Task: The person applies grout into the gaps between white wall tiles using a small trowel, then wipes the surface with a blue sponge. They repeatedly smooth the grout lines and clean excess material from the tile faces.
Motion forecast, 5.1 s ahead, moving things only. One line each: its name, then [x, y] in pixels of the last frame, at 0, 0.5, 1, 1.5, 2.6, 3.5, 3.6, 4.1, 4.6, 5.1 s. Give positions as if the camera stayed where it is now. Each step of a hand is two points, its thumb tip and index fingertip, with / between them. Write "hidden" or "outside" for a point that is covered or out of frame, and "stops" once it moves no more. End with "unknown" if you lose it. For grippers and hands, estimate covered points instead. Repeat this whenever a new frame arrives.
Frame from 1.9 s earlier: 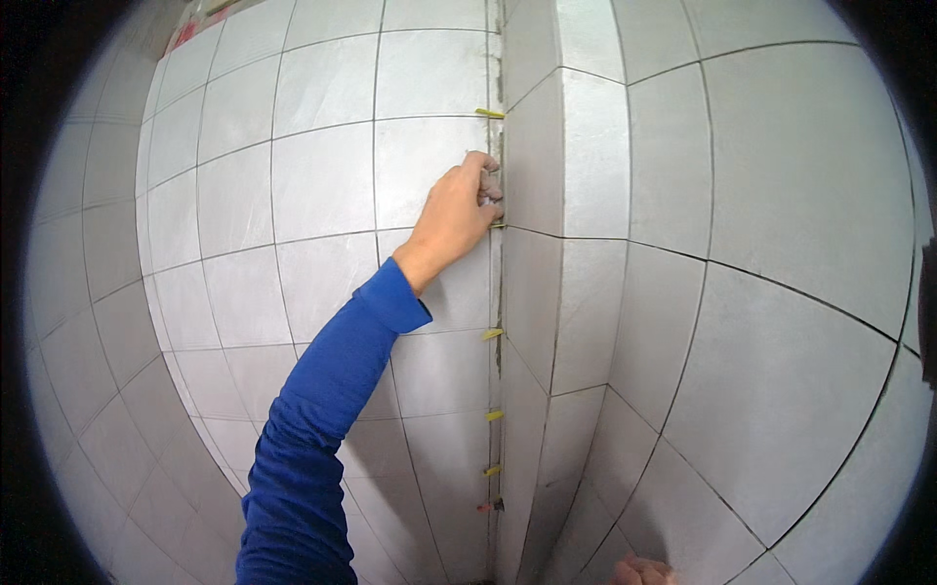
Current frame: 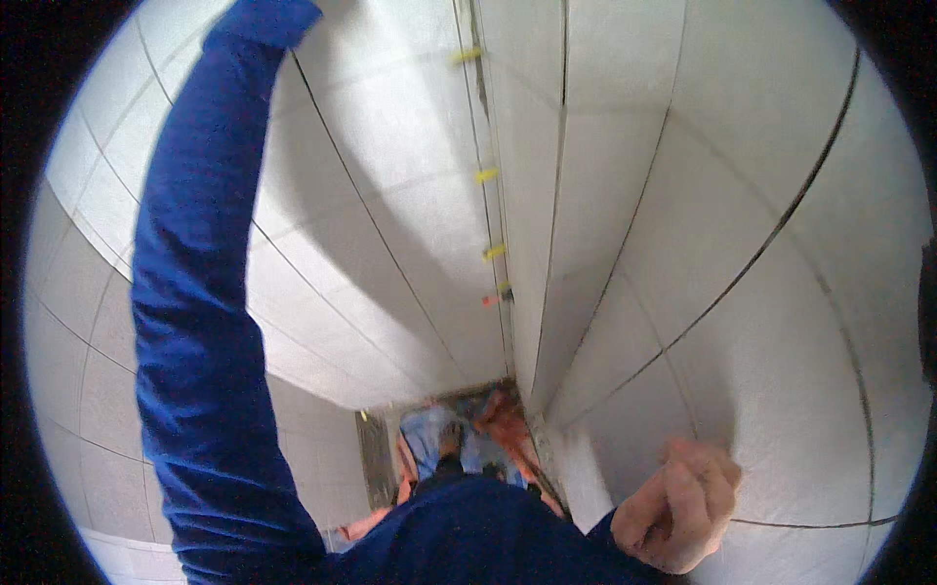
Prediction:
right hand: [666, 476]/[677, 464] [647, 452]/[648, 440] [645, 456]/[659, 438] [651, 458]/[657, 441] [643, 452]/[654, 438] [657, 424]/[669, 409] [662, 417]/[677, 398] unknown

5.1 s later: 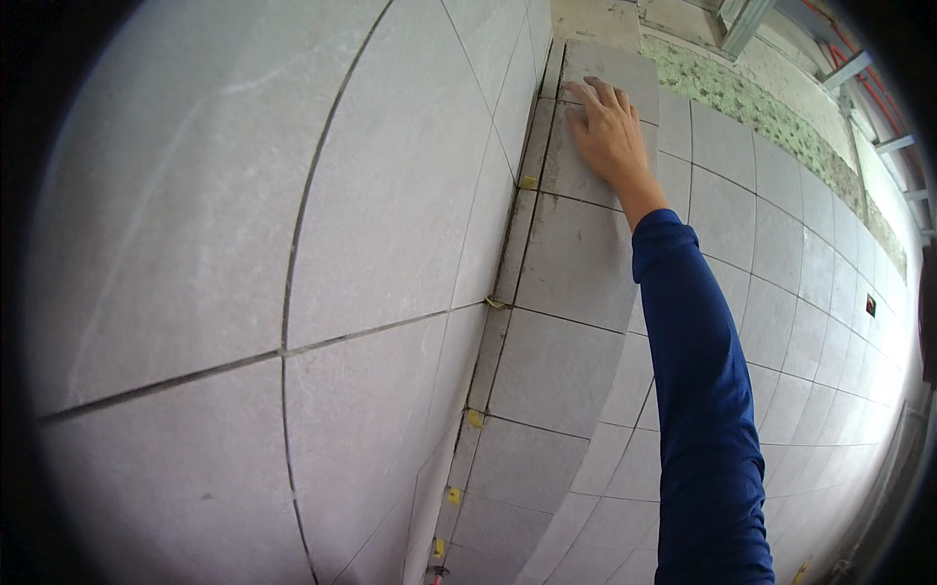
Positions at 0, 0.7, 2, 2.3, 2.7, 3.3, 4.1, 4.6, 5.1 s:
left hand: outside outside outside [456, 401]/[443, 400] [514, 81]/[511, 67] [486, 67]/[492, 48] [495, 70]/[506, 53] [523, 71]/[546, 52] [511, 64]/[532, 58]
right hand: [577, 110]/[568, 85] [562, 104]/[549, 83] [683, 420]/[691, 400] [701, 458]/[703, 444] [696, 477]/[697, 461] [698, 487]/[697, 465] stops

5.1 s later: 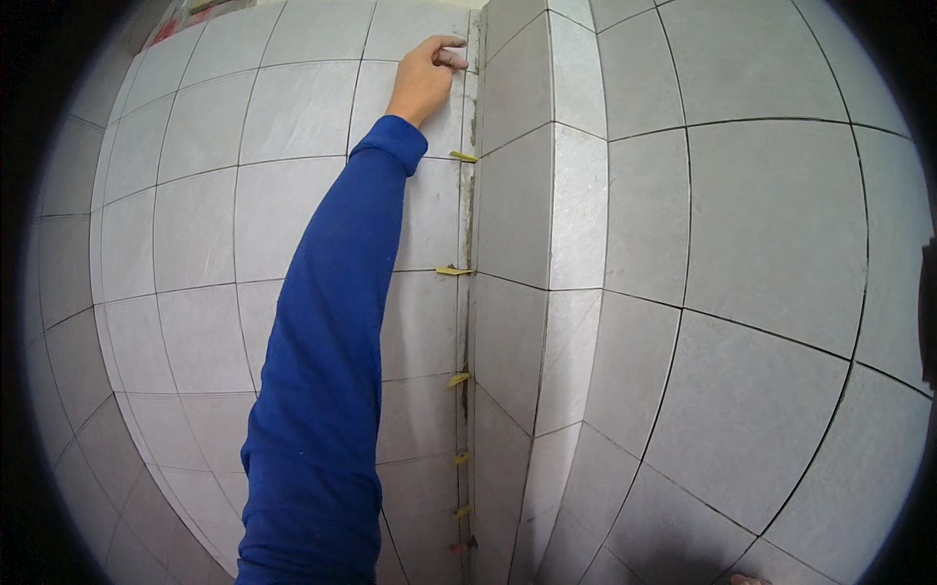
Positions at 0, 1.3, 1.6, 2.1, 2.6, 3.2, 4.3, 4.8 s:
left hand: [443, 67]/[464, 47] [518, 428]/[523, 406] outside unknown
right hand: outside/[739, 580] outside unknown

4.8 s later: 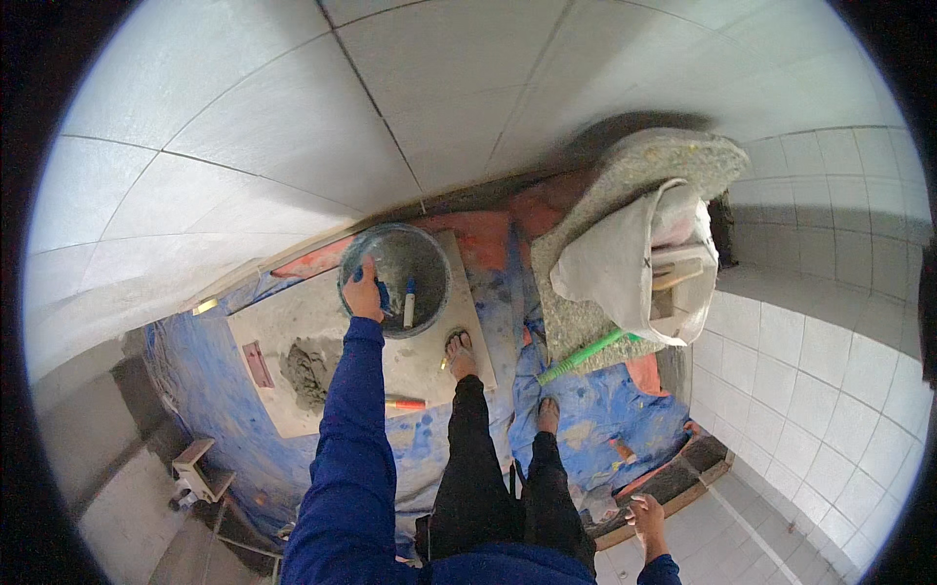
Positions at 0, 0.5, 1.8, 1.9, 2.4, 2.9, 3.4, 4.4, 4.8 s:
blue sponge: [375, 290] [371, 284] [346, 272] [335, 276] [683, 507] [806, 559] hidden hidden hidden
left hand: [369, 262]/[369, 269] [378, 276]/[366, 263] [327, 237]/[341, 247] [327, 230]/[342, 239] [666, 442]/[663, 437] [812, 559]/[813, 547] unknown
right hand: [630, 504]/[631, 498] [622, 525]/[623, 520] [629, 542]/[632, 534] [623, 547]/[627, 539] [666, 561]/[670, 559] outside outside outside outside

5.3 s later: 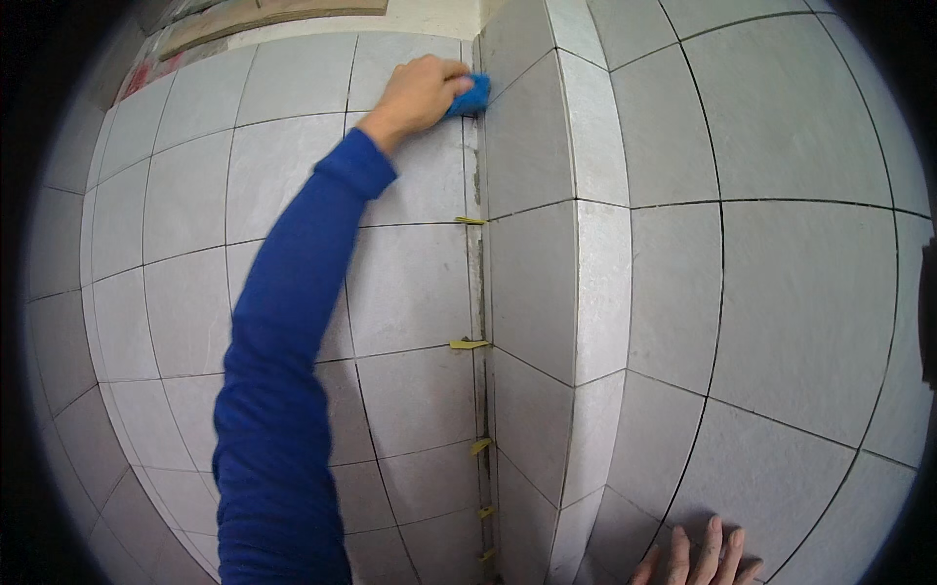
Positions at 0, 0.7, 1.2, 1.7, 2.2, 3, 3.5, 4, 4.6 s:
blue sponge: [468, 97] [437, 45] [479, 20] [436, 13] [473, 75] [434, 89] [470, 152] [457, 190] [474, 236]
left hand: [467, 75]/[463, 68] [428, 20]/[413, 41] [486, 20]/[467, 17] [427, 1]/outside [461, 61]/[460, 54] [431, 107]/[429, 67] [473, 147]/[469, 136] [461, 174]/[469, 166] [472, 258]/[471, 241]
right hand: [657, 557]/[679, 531] [657, 555]/[678, 533] [652, 562]/[674, 535] [653, 560]/[671, 536] [658, 561]/[677, 539] [669, 542]/[673, 530] stops

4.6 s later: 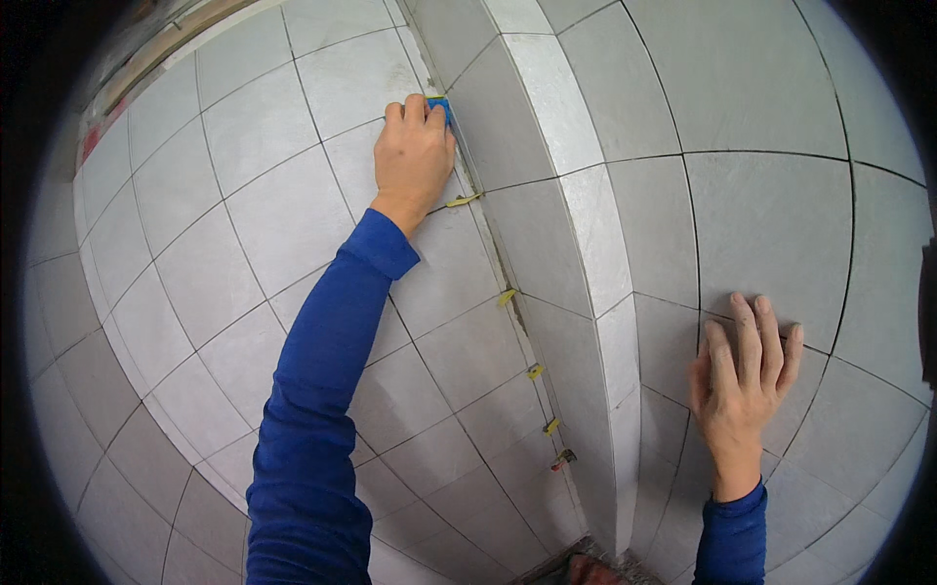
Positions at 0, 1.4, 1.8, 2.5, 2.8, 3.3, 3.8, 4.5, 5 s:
blue sponge: [438, 113] [474, 214] [484, 277] [504, 313] [503, 313] [475, 342] [473, 233] [419, 154] [441, 171]
left hand: [442, 131]/[436, 118] [473, 240]/[480, 216] [468, 282]/[469, 258] [512, 320]/[503, 299] [508, 335]/[510, 311] [471, 341]/[469, 323] [460, 240]/[465, 223] [423, 147]/[414, 127] [430, 155]/[445, 145]

